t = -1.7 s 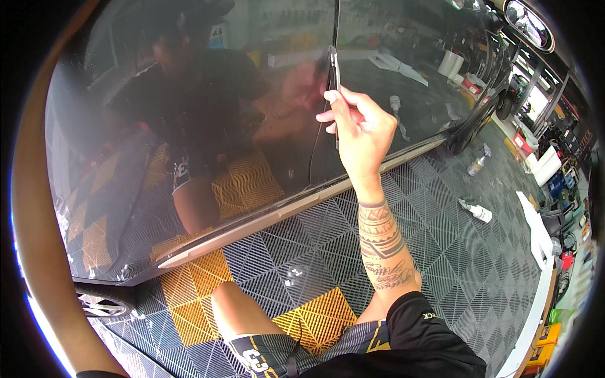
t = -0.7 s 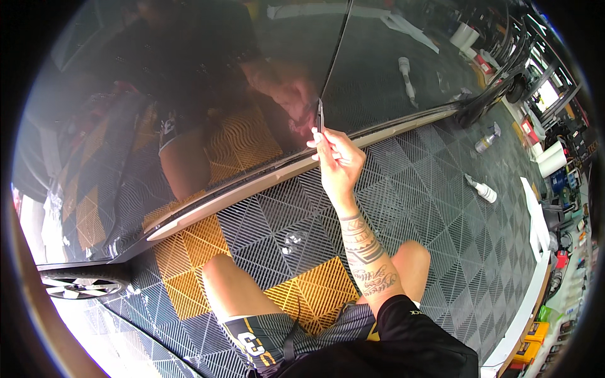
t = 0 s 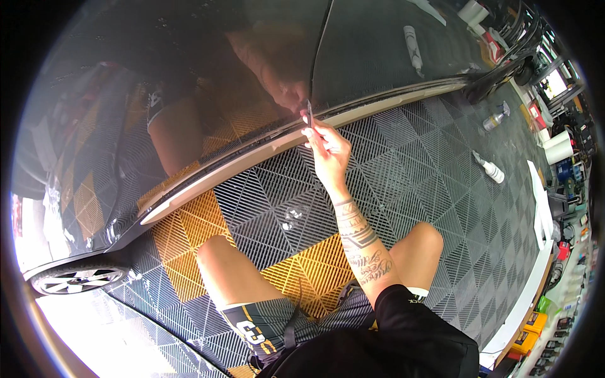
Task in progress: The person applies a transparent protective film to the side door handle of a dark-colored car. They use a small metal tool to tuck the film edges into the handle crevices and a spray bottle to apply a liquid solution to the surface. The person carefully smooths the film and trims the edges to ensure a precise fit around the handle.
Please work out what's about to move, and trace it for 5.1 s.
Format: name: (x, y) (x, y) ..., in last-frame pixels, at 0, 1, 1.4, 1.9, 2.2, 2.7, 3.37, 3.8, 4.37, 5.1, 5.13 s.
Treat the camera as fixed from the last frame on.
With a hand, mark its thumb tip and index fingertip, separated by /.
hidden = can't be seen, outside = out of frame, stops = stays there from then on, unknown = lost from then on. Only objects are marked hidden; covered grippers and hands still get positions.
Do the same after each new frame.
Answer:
silver utility knife: (311, 119) (290, 130) (284, 128) (286, 131) (285, 130) (283, 130) (281, 136) (286, 140) (317, 181) (311, 136) (314, 136)
left hand: (127, 52)/(137, 11) (187, 104)/(187, 74) (194, 137)/(188, 101) (270, 155)/(258, 137) (277, 144)/(271, 137) (271, 136)/(271, 136) (272, 138)/(272, 138) (275, 140)/(273, 141) (270, 148)/(273, 149) (268, 137)/(270, 138) (268, 137)/(269, 138)
right hand: (307, 131)/(308, 121) (287, 138)/(287, 134) (283, 137)/(284, 135) (283, 139)/(284, 138) (283, 140)/(284, 139) (285, 140)/(284, 137) (283, 146)/(283, 146) (286, 150)/(287, 154) (318, 186)/(316, 195) (296, 132)/(295, 136) (295, 131)/(294, 135)

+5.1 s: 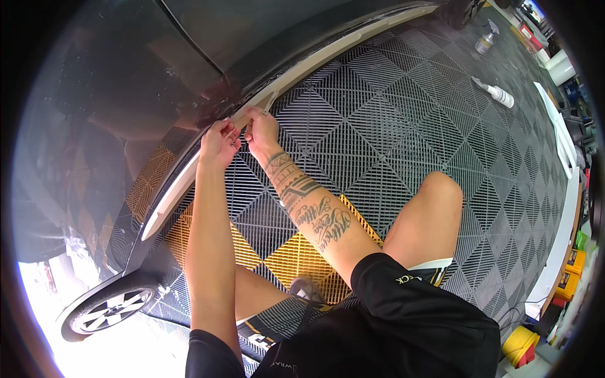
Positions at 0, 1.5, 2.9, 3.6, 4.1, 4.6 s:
silver utility knife: (269, 103) outside hidden hidden hidden hidden
right hand: (247, 105)/(248, 110) outside unknown

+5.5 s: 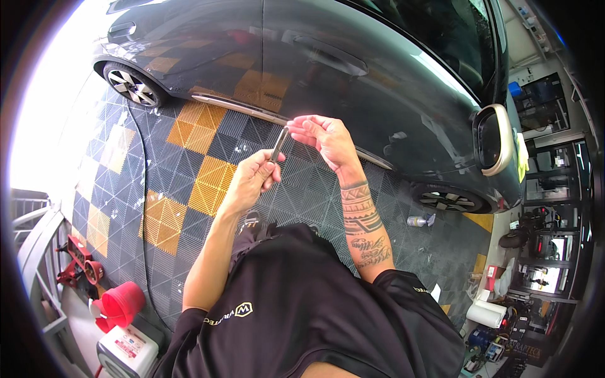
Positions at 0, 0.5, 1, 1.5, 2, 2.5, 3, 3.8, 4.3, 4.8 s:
silver utility knife: (279, 146) (243, 138) (284, 147) (312, 182) (258, 194) (238, 167) (272, 166) (282, 159) (306, 69) (305, 26)
left hand: (274, 160)/(283, 160) (236, 150)/(247, 151) (278, 155)/(275, 170) (308, 191)/(301, 205) (257, 194)/(261, 201) (233, 164)/(227, 163) (268, 166)/(262, 167) (292, 155)/(286, 154) (313, 221)/(312, 218) (305, 217)/(306, 215)
right hand: (305, 120)/(295, 121) (271, 100)/(252, 104) (305, 119)/(286, 122) (328, 164)/(315, 165) (270, 162)/(270, 161) (254, 166)/(245, 166) (288, 158)/(282, 162) (295, 164)/(292, 164) (311, 69)/(309, 73) (309, 22)/(308, 23)

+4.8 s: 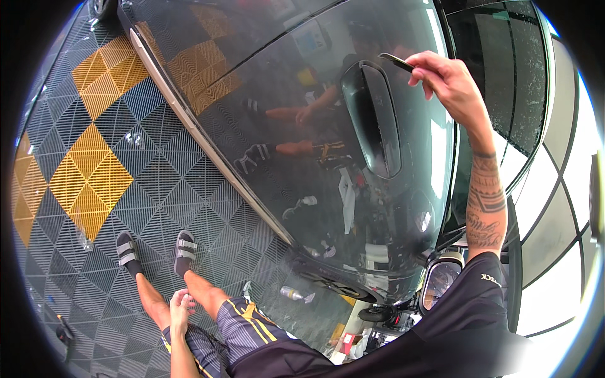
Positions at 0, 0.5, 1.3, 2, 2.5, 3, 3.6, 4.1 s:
silver utility knife: (401, 63) (390, 58) (576, 288) hidden outside outside outside hidden
left hand: (187, 296)/(188, 292) (185, 294)/(186, 290) (159, 361)/(150, 345) unknown
right hand: (417, 68)/(409, 65) (404, 60)/(401, 60) (572, 278)/(465, 340) outside outside outside outside unknown

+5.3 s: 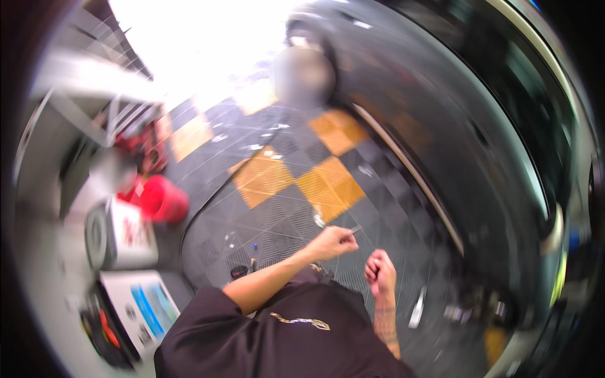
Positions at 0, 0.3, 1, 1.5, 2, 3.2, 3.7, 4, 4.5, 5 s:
silver utility knife: (352, 232) (260, 230) (199, 229) (146, 152) (98, 128) hidden hidden hidden hidden hidden
red utility knife: hidden hidden hidden hidden hidden hidden hidden hidden (182, 137) (226, 112)
left hand: (354, 246)/(350, 243) (267, 231)/(266, 234) (207, 231)/(208, 237) (156, 151)/(156, 156) (103, 124)/(104, 125) (181, 185)/(182, 183) (193, 169)/(193, 170) (197, 168)/(198, 166) (184, 128)/(185, 130) (222, 112)/(228, 121)
right hand: (375, 259)/(375, 258) (363, 250)/(361, 253) (385, 262)/(386, 263) (339, 176)/(340, 177) (315, 159)/(315, 159) (298, 179)/(302, 183) (289, 216)/(292, 221) (279, 213)/(281, 218) (254, 152)/(254, 154) (217, 116)/(222, 116)

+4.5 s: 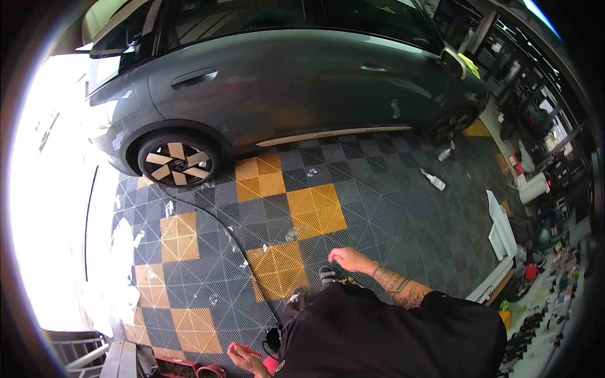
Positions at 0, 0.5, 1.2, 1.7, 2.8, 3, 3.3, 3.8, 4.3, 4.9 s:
red utility knife: (248, 351) (299, 274) (394, 252) (416, 240) (439, 226) (439, 226) (432, 218) (402, 212) (381, 205) (424, 175)
red blade snapper cap: hidden hidden hidden hidden (453, 218) (454, 216) (447, 210) (423, 197) (401, 190) (438, 161)
left hand: (235, 346)/(235, 345) (304, 277)/(304, 275) (396, 252)/(391, 255) (419, 240)/(414, 241) (443, 228)/(436, 227) (441, 227)/(436, 223) (433, 223)/(433, 213) (402, 216)/(403, 206) (382, 210)/(385, 198) (422, 180)/(423, 171)
right hand: (327, 260)/(324, 262) (303, 287)/(299, 281) (411, 242)/(409, 245) (422, 233)/(418, 236) (446, 220)/(443, 222) (446, 219)/(445, 218) (437, 215)/(438, 213) (412, 208)/(415, 205) (390, 205)/(394, 198) (432, 171)/(432, 168)

